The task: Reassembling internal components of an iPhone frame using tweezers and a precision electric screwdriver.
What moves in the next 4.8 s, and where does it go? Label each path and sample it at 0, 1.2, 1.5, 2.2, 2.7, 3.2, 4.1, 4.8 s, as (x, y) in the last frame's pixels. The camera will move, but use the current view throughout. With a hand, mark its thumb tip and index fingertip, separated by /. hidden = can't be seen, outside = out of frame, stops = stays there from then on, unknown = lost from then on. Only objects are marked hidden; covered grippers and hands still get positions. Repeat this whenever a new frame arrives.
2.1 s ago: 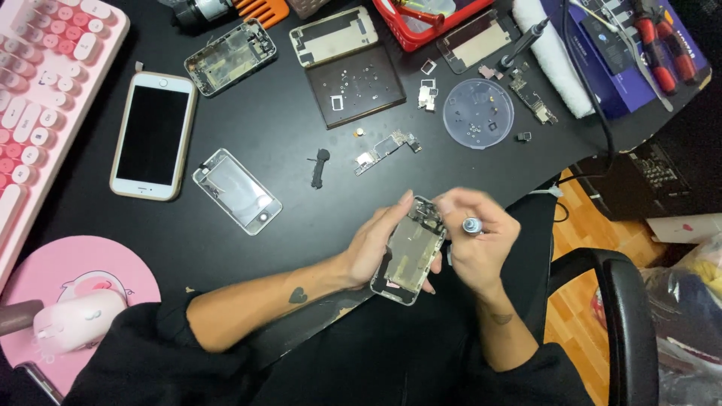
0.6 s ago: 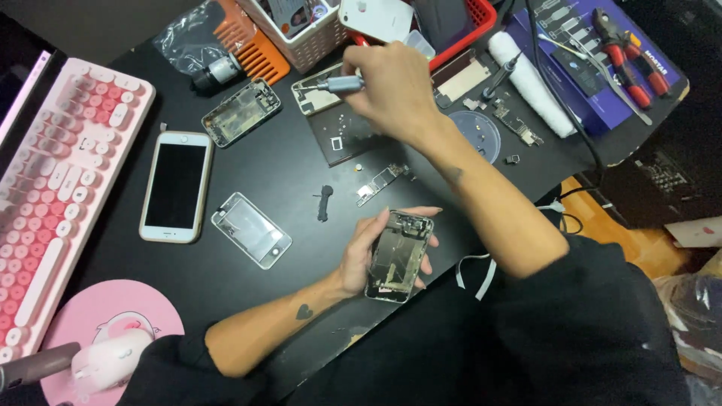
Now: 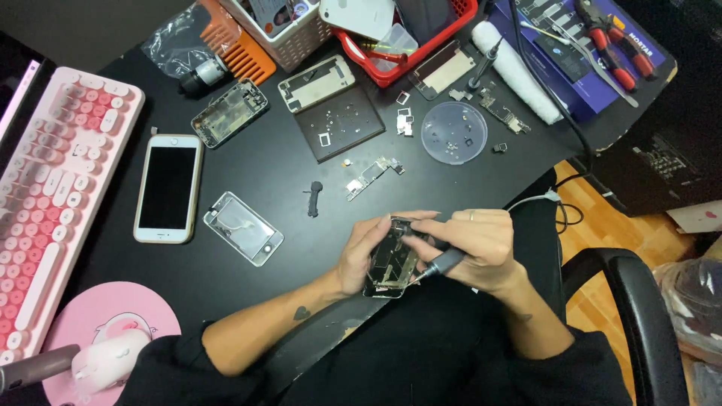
grey precision screwdriver: (441, 264) (441, 246) (443, 232) (468, 231) (457, 233) (456, 231) (460, 232) (457, 248)
left hand: (390, 213)/(430, 213) (414, 238)/(420, 257) (414, 231)/(418, 252) (406, 222)/(421, 238) (397, 220)/(428, 227) (389, 217)/(422, 223) (384, 214)/(429, 214) (390, 213)/(433, 222)
right hand: (409, 237)/(413, 228) (415, 222)/(417, 219) (415, 220)/(416, 218) (433, 210)/(428, 208) (424, 228)/(425, 219) (423, 221)/(423, 215) (425, 221)/(429, 213) (422, 244)/(415, 239)

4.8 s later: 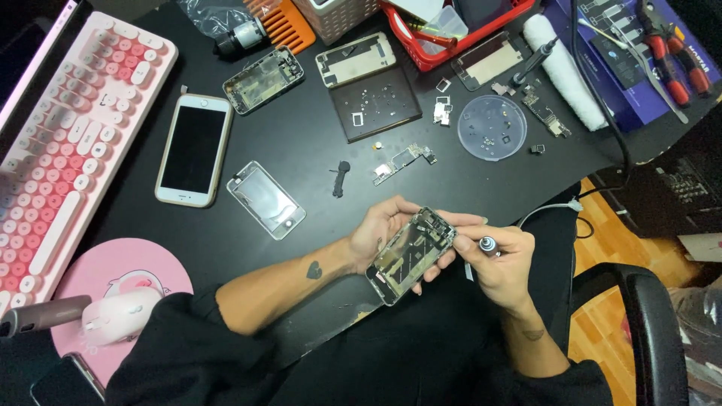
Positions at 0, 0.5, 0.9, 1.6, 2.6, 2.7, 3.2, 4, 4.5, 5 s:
open iPhone frame with flex cable: (411, 256) (428, 251) (498, 221) (489, 229) (404, 229) (405, 228) (404, 232) (406, 242) (405, 239) (421, 232)
grey precision screwdriver: (489, 246) (498, 233) (593, 255) (581, 271) (460, 146) (451, 133) stops
metal tweezers: (661, 90) (661, 90) (661, 90) (661, 90) (661, 90) (661, 90) (661, 90) (646, 65) (682, 83) (539, 127)
left hand: (420, 202)/(464, 216) (413, 178)/(479, 208) (441, 224)/(458, 218) (438, 222)/(449, 220) (416, 189)/(420, 184) (414, 191)/(418, 182) (412, 203)/(414, 187) (411, 206)/(418, 207) (414, 202)/(416, 191) (415, 195)/(413, 192)
right hand: (452, 238)/(444, 231) (470, 228)/(468, 239) (556, 232)/(549, 256) (541, 247)/(535, 263) (462, 136)/(468, 121) (454, 124)/(460, 109) (442, 129)/(456, 103) (664, 70)/(675, 66) (709, 63)/(705, 72) (573, 145)/(570, 138)

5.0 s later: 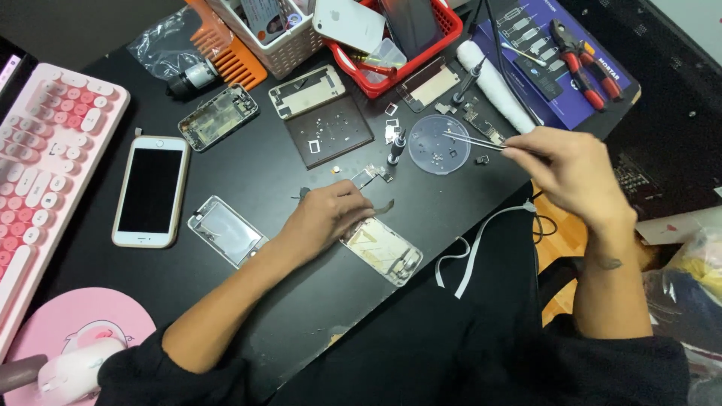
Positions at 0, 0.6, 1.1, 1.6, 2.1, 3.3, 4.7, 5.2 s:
open iPhone frame with flex cable: (381, 249) (394, 241) (396, 235) (395, 235) (394, 235) (405, 220) stops
metal tweezers: (476, 141) (452, 150) (449, 147) (453, 144) (451, 145) (420, 229) stops
left hand: (372, 214)/(371, 211) (373, 210)/(374, 215) (370, 209)/(369, 223) (371, 208)/(370, 221) (370, 208)/(369, 221) (368, 222)/(368, 212) (368, 228)/(385, 226) (368, 230)/(385, 227)
right hand: (506, 155)/(504, 149) (478, 157)/(481, 156) (474, 154)/(477, 151) (484, 149)/(486, 147) (479, 152)/(481, 147) (455, 241)/(456, 241) stops

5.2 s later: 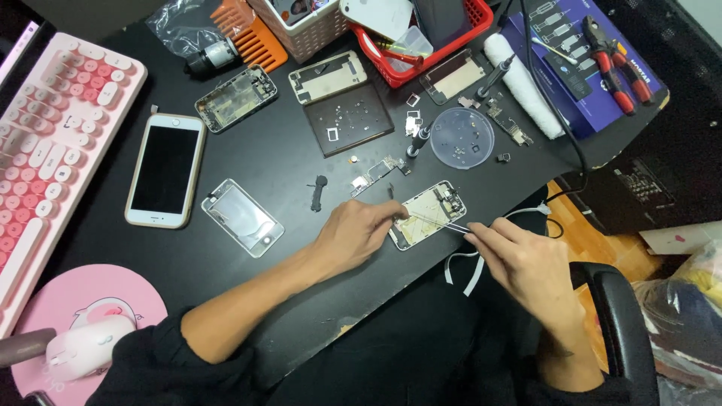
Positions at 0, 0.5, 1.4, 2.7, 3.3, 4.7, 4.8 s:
metal tweezers: (442, 223) (445, 226) (445, 223) (444, 221) (462, 219) (456, 215) (455, 216)
left hand: (386, 222)/(402, 220) (386, 223)/(404, 219) (385, 223)/(404, 219) (382, 221)/(403, 219) (383, 215)/(407, 217) (381, 196)/(395, 186) (380, 196)/(393, 187)
right hand: (474, 234)/(473, 236) (477, 237)/(475, 235) (475, 228)/(474, 230) (473, 223)/(470, 223) (482, 230)/(479, 219) (487, 222)/(481, 213) (487, 221)/(481, 212)

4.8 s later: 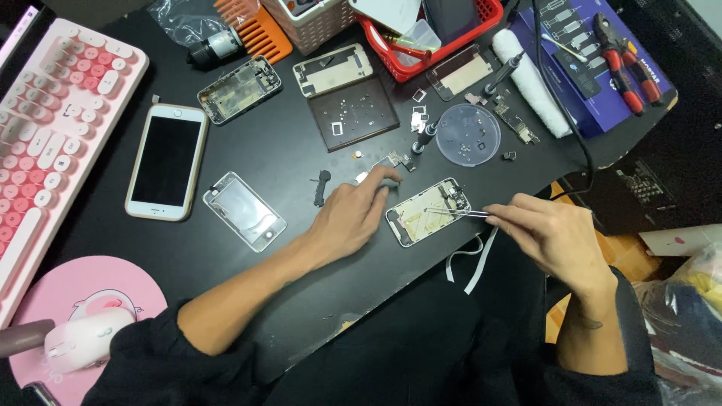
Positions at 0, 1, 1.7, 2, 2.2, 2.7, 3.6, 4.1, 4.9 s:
metal tweezers: (460, 213) (459, 215) (458, 215) (447, 226) (439, 218) (434, 230) (437, 239) (433, 232) (428, 234)
left hand: (385, 192)/(398, 183) (392, 195)/(391, 187) (393, 196)/(391, 188) (393, 200)/(393, 197) (388, 203)/(394, 196) (390, 222)/(390, 203) (393, 223)/(384, 231) stops
right hand: (492, 219)/(486, 210) (488, 223)/(483, 213) (487, 222)/(485, 214) (476, 235)/(473, 228) (471, 224)/(469, 226) (464, 246)/(463, 243) (457, 256)/(455, 246) (457, 247)/(456, 245) (451, 251)/(453, 244)

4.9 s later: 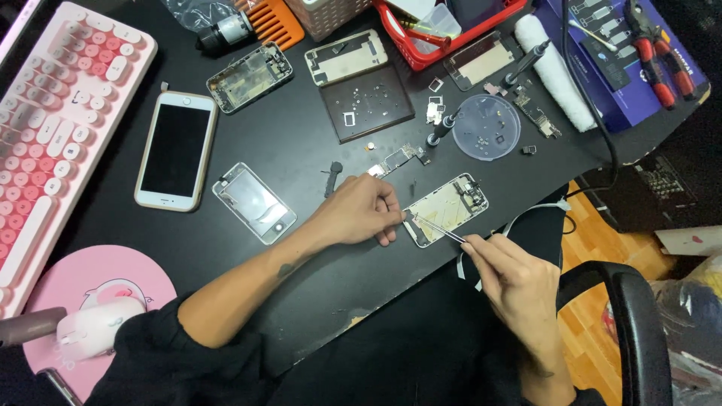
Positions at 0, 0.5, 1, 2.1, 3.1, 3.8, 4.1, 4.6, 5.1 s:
metal tweezers: (442, 230) (445, 230) (444, 227) (449, 231) (449, 231) (447, 230) (464, 231) (449, 229) (456, 229)
right hand: (467, 248)/(468, 241) (470, 246)/(469, 238) (468, 242)/(470, 233) (479, 247)/(478, 239) (479, 245)/(481, 240) (473, 247)/(477, 238) (482, 241)/(485, 236) stops

